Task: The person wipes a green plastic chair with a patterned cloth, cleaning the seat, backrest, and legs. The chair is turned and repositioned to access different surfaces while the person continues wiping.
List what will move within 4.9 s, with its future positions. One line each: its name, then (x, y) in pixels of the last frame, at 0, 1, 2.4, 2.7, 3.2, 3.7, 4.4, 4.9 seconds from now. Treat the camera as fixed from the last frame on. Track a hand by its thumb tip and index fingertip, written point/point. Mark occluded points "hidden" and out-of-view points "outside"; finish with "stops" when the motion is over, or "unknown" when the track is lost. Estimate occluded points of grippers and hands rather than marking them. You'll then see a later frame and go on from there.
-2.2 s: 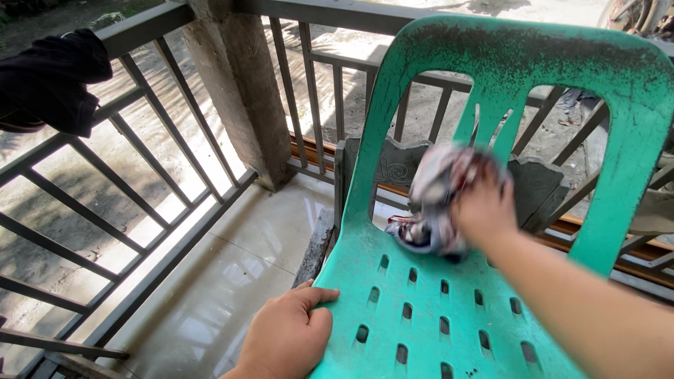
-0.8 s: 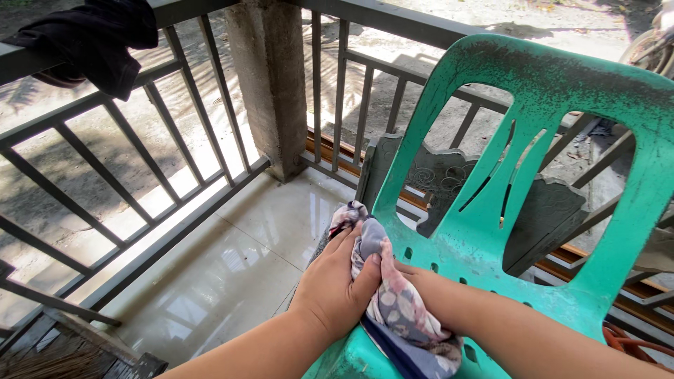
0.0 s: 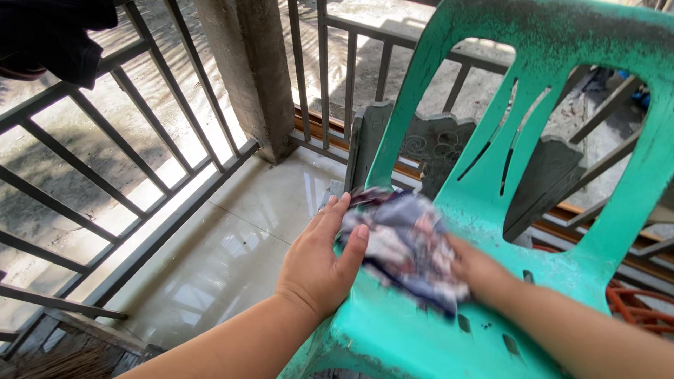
green plastic chair: (474, 211) (484, 223) (483, 215) (481, 214) (477, 214) (479, 216) (488, 225) (481, 219)
floral patterned cloth: (402, 244) (394, 288) (469, 260) (470, 260) (467, 261) (452, 260) (548, 294) (625, 103)
left hand: (365, 229)/(345, 195) (361, 235)/(357, 208) (362, 228)/(359, 212) (362, 228)/(359, 212) (362, 227)/(359, 212) (361, 230)/(361, 217) (362, 251)/(352, 259) (351, 252)/(348, 260)
right hand: (437, 261)/(433, 232) (433, 304)/(438, 279) (490, 314)/(494, 313) (486, 310)/(488, 314) (486, 310)/(489, 315) (470, 284)/(487, 252) (566, 326)/(571, 294) (609, 148)/(637, 102)

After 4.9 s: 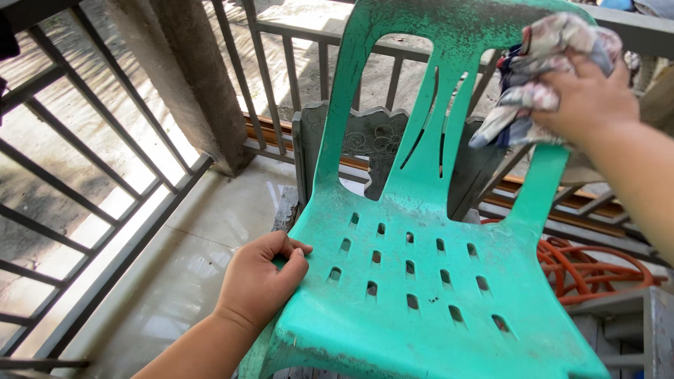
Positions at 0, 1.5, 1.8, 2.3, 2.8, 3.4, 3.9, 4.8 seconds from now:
green plastic chair: (419, 205) (409, 184) (405, 186) (407, 192) (411, 195) (406, 205) (413, 210) (421, 199)
floral patterned cloth: (537, 79) (453, 75) (424, 163) (436, 116) (359, 278) (341, 271) (370, 275) (500, 275)
left hand: (298, 256)/(297, 264) (300, 254)/(297, 260) (297, 253)/(295, 260) (297, 255)/(294, 263) (298, 257)/(290, 264) (293, 252)/(280, 218) (302, 253)/(311, 242) (316, 236)/(323, 214)
right hand: (530, 122)/(547, 77) (463, 61)/(467, 40) (435, 182)/(430, 167) (443, 117)/(433, 90) (376, 267)/(371, 255) (345, 270)/(347, 246) (387, 286)/(378, 252) (499, 285)/(522, 264)

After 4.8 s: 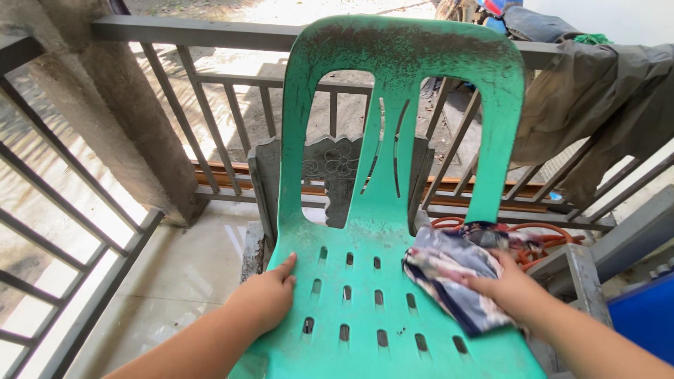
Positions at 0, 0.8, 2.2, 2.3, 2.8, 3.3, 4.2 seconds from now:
green plastic chair: (379, 221) (364, 222) (369, 216) (366, 212) (371, 205) (371, 220) (368, 218)
floral patterned cloth: (461, 274) (436, 211) (416, 68) (407, 70) (343, 241) (334, 293) (323, 269)
left hand: (289, 279)/(291, 255) (290, 280)/(285, 257) (298, 288)/(293, 265) (299, 284)/(293, 264) (295, 284)/(288, 261) (283, 280)/(272, 286) (285, 284)/(261, 276)
right hand: (462, 283)/(475, 259) (444, 205)/(451, 192) (399, 54)/(421, 33) (366, 63)/(386, 40) (341, 302)/(342, 260) (318, 301)/(319, 270) (309, 249)/(310, 237)

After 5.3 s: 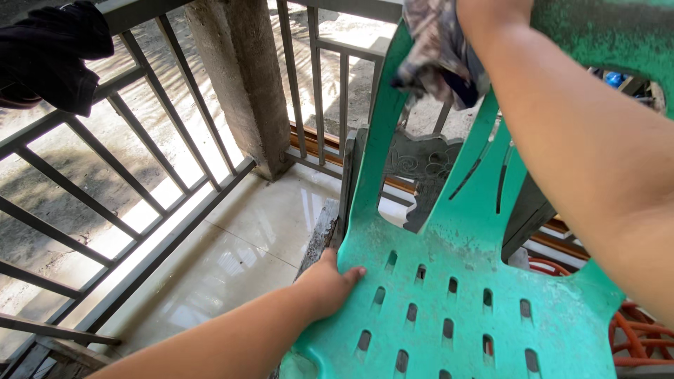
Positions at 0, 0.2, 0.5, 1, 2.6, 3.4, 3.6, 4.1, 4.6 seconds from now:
green plastic chair: (469, 226) (461, 221) (473, 228) (475, 232) outside outside outside (589, 248) (550, 221)
floral patterned cloth: (418, 109) (420, 82) (477, 82) hidden hidden outside outside (399, 236) outside

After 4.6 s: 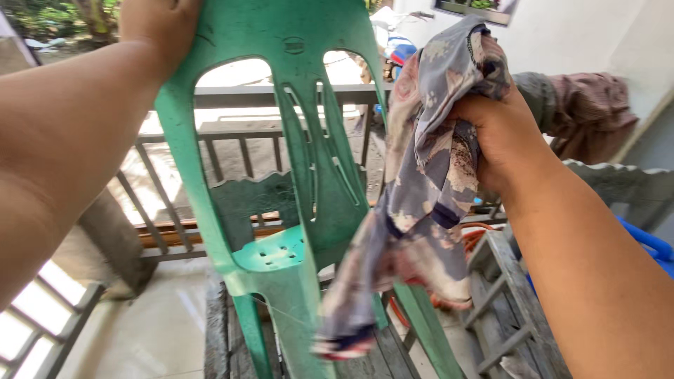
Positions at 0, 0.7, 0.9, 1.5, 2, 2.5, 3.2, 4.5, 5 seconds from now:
green plastic chair: (324, 195) (320, 194) (318, 190) (308, 187) (306, 185) (311, 181) (313, 170) stops
floral patterned cloth: (427, 184) (318, 117) (302, 118) (309, 143) (314, 122) (357, 132) (371, 160) (309, 151) (318, 202)
right hand: (442, 108)/(437, 71) (253, 35)/outside (249, 76)/(245, 6) (268, 56)/(274, 21) (309, 25)/outside (398, 2)/outside (379, 28)/(378, 19) (276, 82)/(283, 25) (297, 163)/(303, 116)

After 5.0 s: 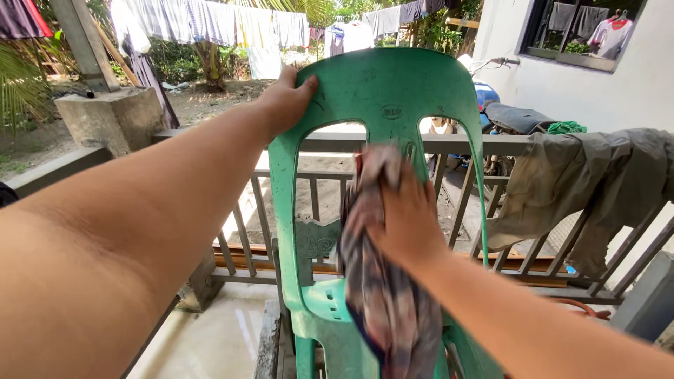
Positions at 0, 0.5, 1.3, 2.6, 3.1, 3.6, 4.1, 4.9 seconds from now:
floral patterned cloth: (388, 268) (384, 289) (396, 226) (396, 221) (346, 257) (330, 305) (321, 329) (455, 363)
left hand: (316, 75)/(303, 75) (312, 79)/(298, 74) (323, 142)/(289, 81) (283, 57)/(314, 100) (283, 59)/(316, 81) (303, 77)/(292, 91) (313, 87)/(284, 87) (320, 142)/(290, 102)
right hand: (369, 224)/(380, 177) (381, 256)/(388, 217) (384, 184)/(395, 144) (359, 98)/(371, 63) (289, 157)/(293, 124) (285, 241)/(277, 219) (322, 358)/(306, 345) (470, 354)/(460, 328)

